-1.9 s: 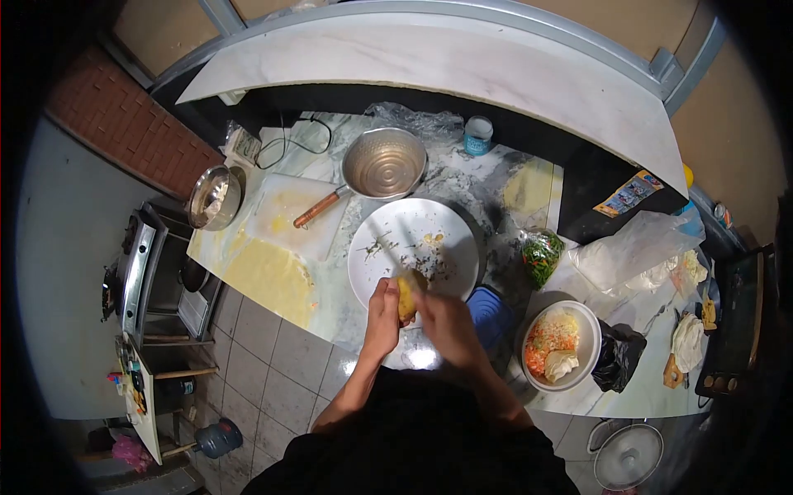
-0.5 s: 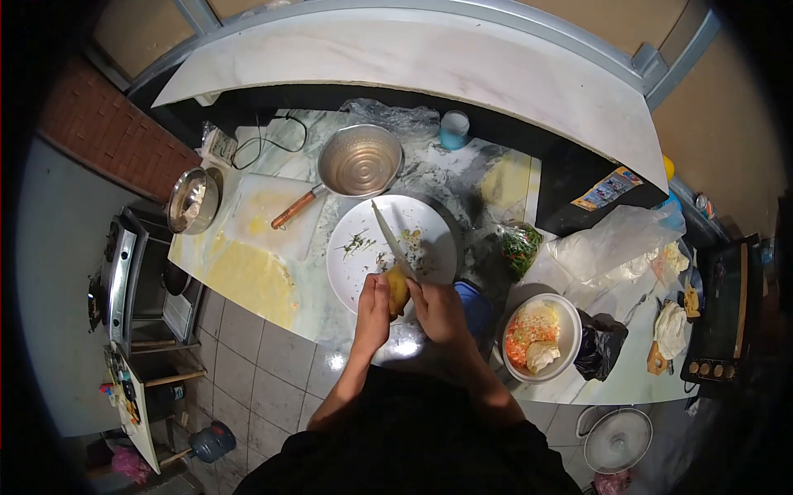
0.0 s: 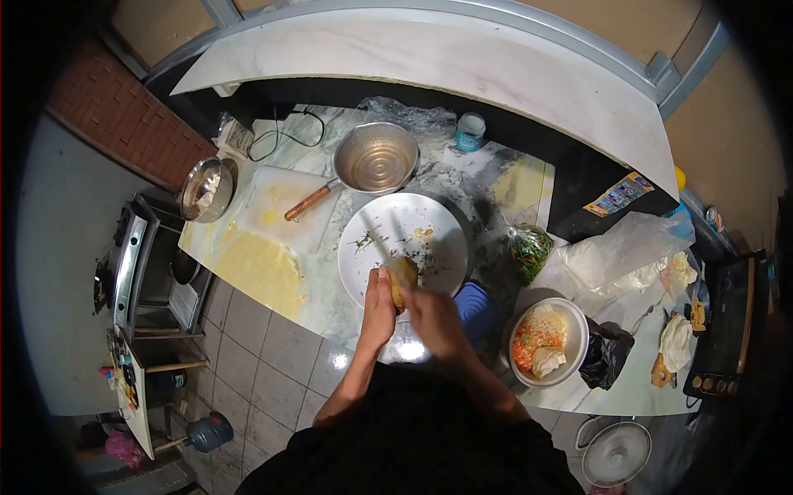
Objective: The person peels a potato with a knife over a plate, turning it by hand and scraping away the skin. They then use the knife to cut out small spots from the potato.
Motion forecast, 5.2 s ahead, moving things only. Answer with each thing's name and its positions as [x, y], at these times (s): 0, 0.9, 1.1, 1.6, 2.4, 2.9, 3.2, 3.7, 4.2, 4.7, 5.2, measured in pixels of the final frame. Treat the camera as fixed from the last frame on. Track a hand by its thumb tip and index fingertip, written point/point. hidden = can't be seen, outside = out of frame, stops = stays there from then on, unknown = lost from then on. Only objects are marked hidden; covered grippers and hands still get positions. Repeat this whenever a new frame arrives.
yellow potato: [401, 281] [393, 292] [390, 291] [394, 291] [401, 292] [398, 300] [400, 293] [396, 292] [393, 289] [394, 294] [389, 294]
large kitchen knife: [393, 265] [391, 254] [386, 243] [400, 241] [409, 245] [407, 241] [405, 246] [413, 245] [418, 247] [412, 252] [400, 264]
left hand: [379, 267]/[396, 273] [391, 273]/[406, 277] [378, 270]/[399, 279] [376, 270]/[399, 279] [379, 271]/[405, 278] [384, 278]/[403, 289] [384, 275]/[404, 283] [377, 272]/[397, 281] [373, 271]/[397, 279] [379, 280]/[395, 279] [376, 279]/[390, 279]
right hand: [406, 286]/[412, 301] [407, 284]/[415, 295] [404, 278]/[409, 291] [412, 280]/[414, 286] [423, 282]/[428, 291] [420, 278]/[425, 284] [418, 284]/[423, 292] [422, 285]/[425, 295] [423, 285]/[426, 297] [419, 285]/[423, 293] [412, 290]/[415, 300]

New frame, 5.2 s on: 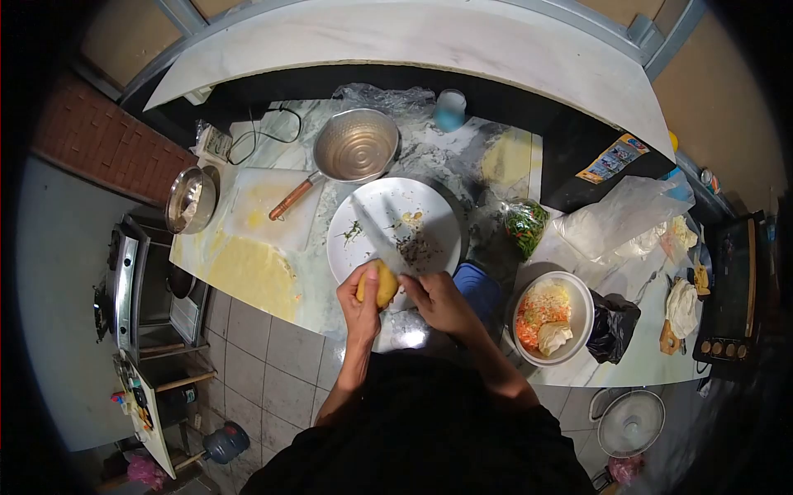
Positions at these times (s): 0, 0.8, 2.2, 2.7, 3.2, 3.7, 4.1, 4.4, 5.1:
yellow potato: [382, 285] [381, 280] [387, 287] [384, 286] [388, 293] [397, 300] [395, 298] [391, 295] [379, 291]
large kitchen knife: [389, 252] [404, 231] [384, 237] [389, 234] [409, 226] [390, 249] [398, 244] [386, 249] [373, 254]
left hand: [366, 271]/[381, 268] [367, 269]/[379, 260] [386, 275]/[388, 267] [384, 273]/[384, 264] [385, 286]/[384, 274] [422, 317]/[407, 277] [422, 312]/[400, 280] [421, 310]/[396, 281] [413, 303]/[388, 275]
right hand: [404, 278]/[410, 288] [414, 268]/[418, 275] [407, 278]/[413, 284] [413, 273]/[421, 282] [421, 265]/[426, 269] [414, 292]/[420, 297] [416, 286]/[424, 285] [410, 290]/[419, 289] [400, 292]/[408, 294]

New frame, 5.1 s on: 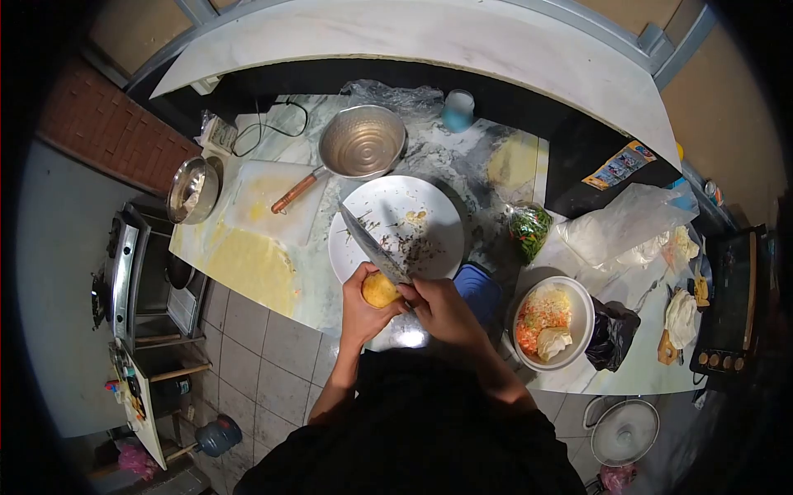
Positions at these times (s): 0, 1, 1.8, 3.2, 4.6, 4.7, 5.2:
large kitchen knife: [375, 251] [393, 235] [398, 239] [384, 250] [407, 234] [403, 233] [395, 240]
left hand: [414, 302]/[390, 273] [398, 289]/[390, 273] [420, 313]/[400, 278] [422, 311]/[400, 277] [406, 317]/[380, 279] [405, 306]/[378, 268] [414, 320]/[394, 281]
right hand: [401, 291]/[409, 293] [416, 275]/[422, 278] [420, 280]/[428, 283] [411, 289]/[415, 288] [420, 271]/[421, 271] [419, 276]/[422, 278] [416, 287]/[420, 287]

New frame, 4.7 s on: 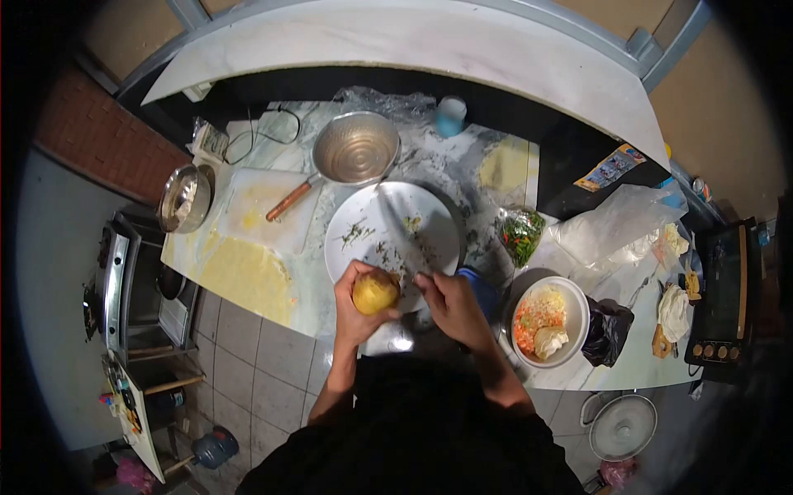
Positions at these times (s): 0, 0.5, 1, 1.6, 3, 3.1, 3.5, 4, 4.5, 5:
yellow potato: [374, 292] [388, 300] [388, 291] [399, 291] [402, 297] [402, 297] [405, 297] [412, 299] [401, 295] [404, 294]
large kitchen knife: [401, 239] [394, 246] [410, 245] [403, 244] [393, 254] [386, 261] [394, 248] [398, 243] [383, 258] [391, 249]
left hand: [406, 311]/[378, 274] [416, 324]/[394, 286] [401, 303]/[398, 278] [383, 277]/[403, 270] [384, 272]/[406, 283] [386, 274]/[407, 285] [386, 277]/[405, 281] [391, 276]/[409, 291] stops
right hand: [419, 281]/[422, 283] [416, 292]/[419, 292] [425, 287]/[434, 294] [423, 284]/[431, 287] [421, 287]/[432, 287] [421, 290]/[432, 290] [422, 282]/[434, 287] [424, 284]/[435, 288] [412, 288]/[424, 292] [418, 279]/[428, 285]

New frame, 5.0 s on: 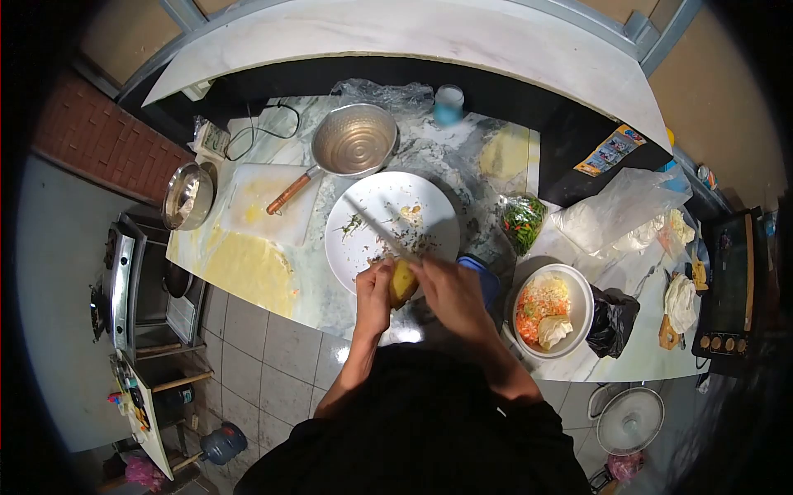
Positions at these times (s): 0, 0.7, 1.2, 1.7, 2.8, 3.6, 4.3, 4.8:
yellow potato: [403, 282] [404, 280] [399, 280] [401, 284] [387, 284] stops
large kitchen knife: [387, 236] [390, 229] [385, 226] [388, 232] [409, 263] [396, 257] [401, 251] [400, 248]
left hand: [384, 261]/[402, 277] [385, 260]/[401, 275] [380, 261]/[397, 274] [375, 268]/[396, 274] [365, 263]/[390, 251] stops
right hand: [414, 266]/[425, 272] [411, 263]/[422, 267] [408, 260]/[420, 268] [410, 272]/[417, 270] [437, 292]/[449, 291] [420, 290]/[435, 292] [419, 289]/[431, 291] [422, 282]/[433, 286]

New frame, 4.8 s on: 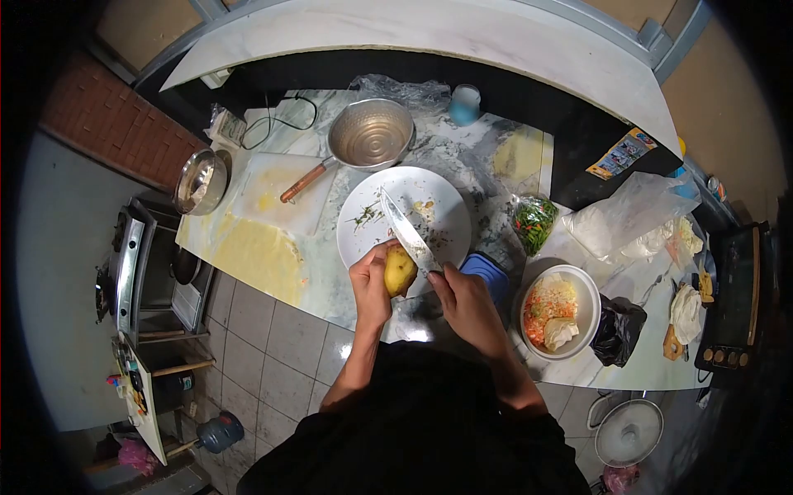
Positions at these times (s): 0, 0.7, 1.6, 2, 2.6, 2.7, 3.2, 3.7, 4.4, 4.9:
yellow potato: [399, 270] [400, 268] [398, 266] [395, 270] [374, 258] [375, 258] [370, 256] [364, 260] [369, 263] [376, 266]
large kitchen knife: [413, 239] [409, 240] [416, 245] [408, 255] [457, 276] [456, 280] [455, 279] [457, 286] [464, 288] [474, 285]
left hand: [377, 250]/[401, 247] [379, 247]/[401, 248] [378, 247]/[400, 242] [376, 245]/[398, 245] [405, 274]/[382, 231] [409, 272]/[383, 230] [404, 269]/[380, 229] [399, 273]/[375, 231] [403, 275]/[386, 237] [406, 277]/[396, 244]
right hand: [432, 273]/[443, 278] [428, 280]/[441, 285] [436, 279]/[446, 283] [432, 285]/[442, 288] [490, 297]/[496, 270] [489, 300]/[494, 267] [490, 302]/[504, 272] [488, 309]/[506, 290] [492, 316]/[510, 284] [497, 309]/[515, 276]

